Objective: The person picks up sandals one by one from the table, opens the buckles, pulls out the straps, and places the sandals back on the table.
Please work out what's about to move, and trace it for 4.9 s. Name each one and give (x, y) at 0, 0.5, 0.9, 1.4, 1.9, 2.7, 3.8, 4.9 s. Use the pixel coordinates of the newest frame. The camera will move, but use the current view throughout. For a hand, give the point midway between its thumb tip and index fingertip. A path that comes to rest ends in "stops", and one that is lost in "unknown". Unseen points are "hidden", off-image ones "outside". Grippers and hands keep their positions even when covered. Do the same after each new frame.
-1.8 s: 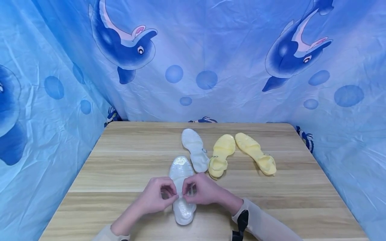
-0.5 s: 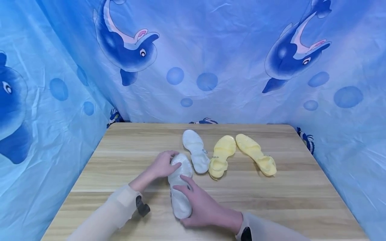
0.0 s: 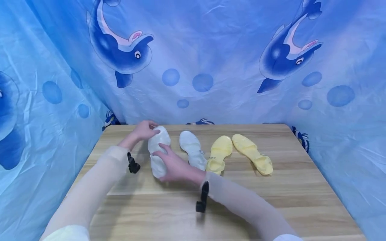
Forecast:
white jelly sandal: (194, 151) (194, 151) (188, 141) (192, 150) (188, 158) (195, 195) stops
left hand: (156, 129) (157, 133) (176, 122) (190, 129) (182, 135) (188, 176) (202, 200) (202, 199)
right hand: (152, 169) (148, 168) (175, 160) (188, 164) (187, 174) (197, 211) (204, 200) (203, 199)

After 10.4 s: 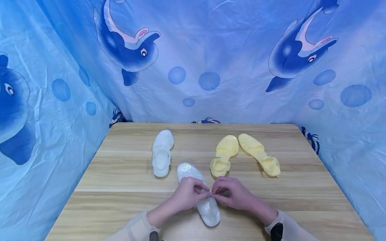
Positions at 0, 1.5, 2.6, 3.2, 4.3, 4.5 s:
left hand: (207, 196) (205, 196) (206, 194) (206, 197) (206, 190) (215, 189)
right hand: (209, 198) (208, 199) (209, 199) (209, 199) (213, 193) (224, 181)

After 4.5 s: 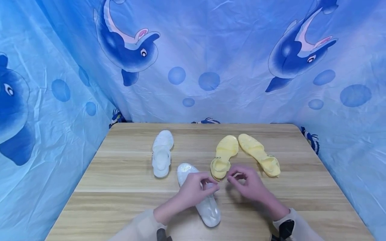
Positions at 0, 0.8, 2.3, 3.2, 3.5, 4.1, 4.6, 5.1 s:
left hand: (215, 189) (205, 197) (202, 196) stops
right hand: (224, 181) (208, 197) stops

